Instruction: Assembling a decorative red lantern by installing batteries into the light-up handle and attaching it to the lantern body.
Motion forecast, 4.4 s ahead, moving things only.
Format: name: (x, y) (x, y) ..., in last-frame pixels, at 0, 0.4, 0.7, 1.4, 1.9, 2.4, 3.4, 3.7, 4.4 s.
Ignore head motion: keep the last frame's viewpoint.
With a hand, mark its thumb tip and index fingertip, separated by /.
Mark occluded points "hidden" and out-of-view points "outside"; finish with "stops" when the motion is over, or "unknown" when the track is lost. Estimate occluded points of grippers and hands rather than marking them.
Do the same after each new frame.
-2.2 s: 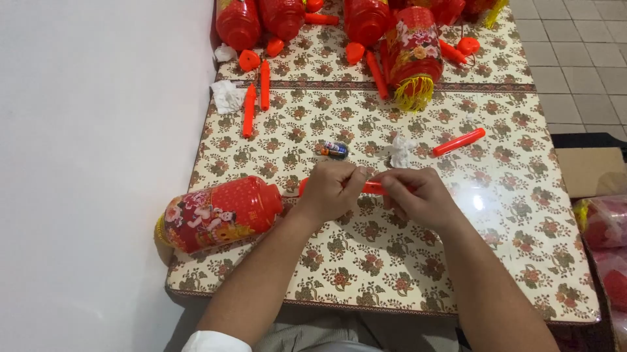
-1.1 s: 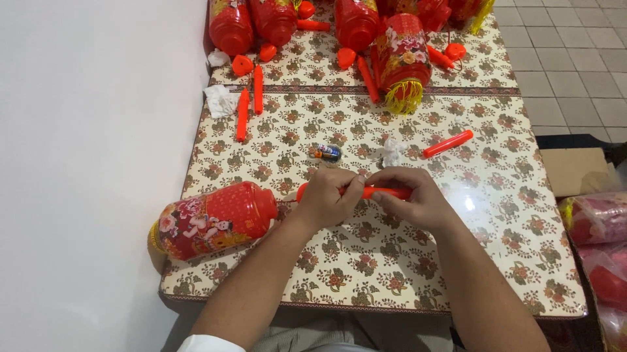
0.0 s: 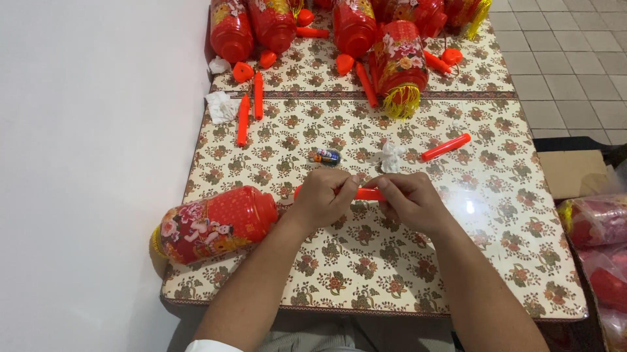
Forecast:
orange-red handle tube: (376, 195) (373, 192) (402, 166) (391, 179) (387, 182) (381, 185) (368, 188) (369, 188) (373, 190)
black and orange battery: (324, 159) (324, 159) (324, 159) hidden hidden (331, 164) (354, 167) stops
left hand: (357, 173)/(343, 202) (354, 171)/(340, 201) (350, 169)/(338, 197) (339, 168)/(339, 171) (332, 169)/(340, 161) (323, 168)/(331, 162) (349, 170)/(354, 157) (358, 173)/(357, 158) (355, 172)/(362, 157)
right hand: (383, 179)/(367, 190) (377, 186)/(366, 187) (414, 172)/(401, 163) (400, 177)/(380, 172) (395, 178)/(374, 177) (388, 182)/(368, 180) (371, 186)/(357, 187) stops

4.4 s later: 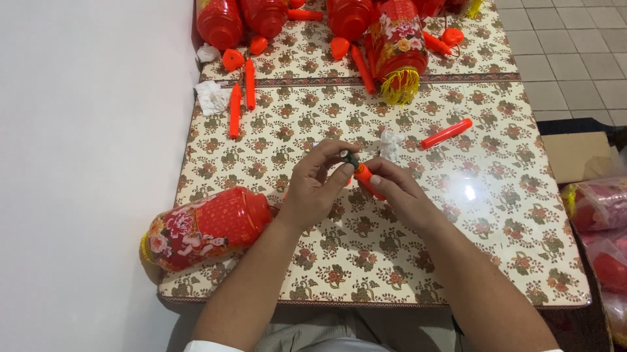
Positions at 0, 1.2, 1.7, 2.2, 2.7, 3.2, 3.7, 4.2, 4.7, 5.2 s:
orange-red handle tube: (370, 182) (368, 181) (364, 178) (368, 181) (373, 178) (382, 170) (383, 192) (382, 196) (379, 198) (367, 195)
orange-red handle cap: (345, 179) (345, 179) (345, 179) (345, 179) (345, 179) (345, 170) (343, 189) (342, 193) (338, 196) hidden
blue battery: hidden (329, 156) (344, 149) (353, 159) (364, 168) (369, 163) hidden hidden hidden hidden
left hand: (351, 164)/(358, 148) (316, 159)/(322, 153) (343, 157)/(350, 146) (351, 164)/(357, 150) (337, 160)/(354, 149) (345, 181)/(347, 171) (352, 198)/(356, 186) (351, 208)/(358, 199) (353, 208)/(348, 199) (352, 173)/(333, 193)
right hand: (371, 176)/(354, 181) (368, 175)/(353, 179) (367, 175)/(353, 180) (369, 177)/(354, 179) (378, 175)/(361, 175) (380, 174)/(371, 172) (365, 198)/(364, 186) (365, 207)/(365, 189) (367, 214)/(364, 196) (362, 208)/(361, 198)

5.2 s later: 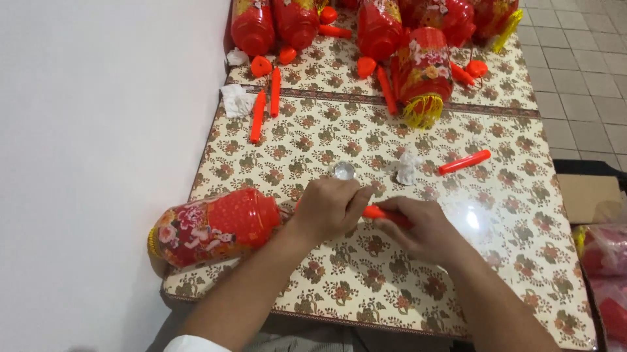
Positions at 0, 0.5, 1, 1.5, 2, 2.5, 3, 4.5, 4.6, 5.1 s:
orange-red handle tube: (386, 214) (396, 212) (393, 219) (396, 219) (395, 220) (394, 220) (408, 210) (401, 223) stops
orange-red handle cap: hidden hidden hidden hidden hidden hidden (370, 202) (365, 218) stops
left hand: (376, 192)/(353, 209) (377, 194)/(363, 214) (378, 201)/(356, 217) (377, 196)/(355, 215) (371, 197)/(353, 217) (374, 194)/(355, 215) (373, 210)/(374, 199) (368, 230)/(365, 223) (368, 230)/(366, 222) (366, 222)/(363, 212)
right hand: (379, 227)/(378, 216) (386, 222)/(388, 208) (383, 226)/(381, 219) (384, 227)/(384, 216) (381, 231)/(381, 216) (378, 227)/(381, 215) (390, 213)/(396, 200) (387, 225)/(390, 216) (381, 235)/(387, 217) (382, 227)/(388, 213)

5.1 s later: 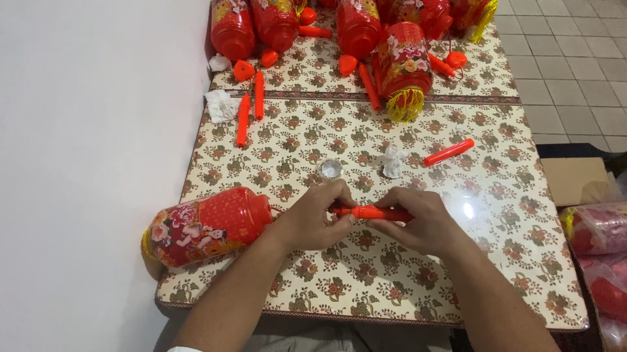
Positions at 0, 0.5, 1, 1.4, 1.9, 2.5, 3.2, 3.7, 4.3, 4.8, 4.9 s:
red decorated lantern with yellow tassel: (207, 228) (207, 228) (207, 228) (207, 228) (207, 228) (207, 228) (207, 228) (300, 225) (359, 189) (354, 194) (353, 193)
orange-red handle tube: (386, 214) (383, 211) (385, 212) (383, 211) (379, 211) (382, 210) (391, 200) (405, 181) (405, 188) (405, 196) (405, 194)
orange-red handle cap: (349, 211) (349, 208) (351, 209) (350, 208) (350, 207) (350, 206) (367, 196) (394, 165) (408, 164) (404, 178) (405, 176)
left hand: (352, 218)/(348, 208) (353, 216)/(351, 208) (353, 214)/(353, 207) (352, 212)/(352, 206) (351, 210)/(352, 207) (352, 205)/(353, 205) (338, 230)/(344, 204) (304, 264)/(292, 193) (343, 216)/(343, 157) (350, 227)/(340, 148) (349, 226)/(338, 148)
right hand: (369, 222)/(374, 208) (373, 213)/(374, 205) (369, 222)/(372, 206) (371, 219)/(374, 205) (370, 211)/(370, 209) (368, 217)/(368, 203) (391, 208)/(380, 201) (410, 187)/(391, 188) (414, 194)/(391, 187) (414, 203)/(387, 207) (415, 199)/(388, 205)

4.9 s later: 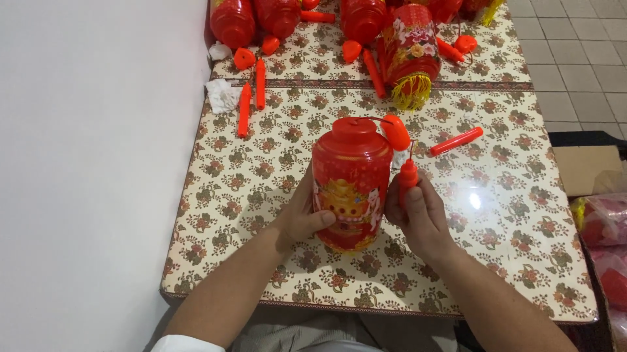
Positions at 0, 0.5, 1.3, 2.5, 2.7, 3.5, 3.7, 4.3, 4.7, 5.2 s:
orange-red handle tube: (409, 185) (407, 187) (406, 194) (401, 192) (401, 192) (401, 195) (402, 196) (404, 188) stops
left hand: (350, 219)/(339, 138) (346, 220)/(338, 140) (337, 211)/(335, 138) (338, 204)/(336, 144) (337, 206)/(335, 145) stops

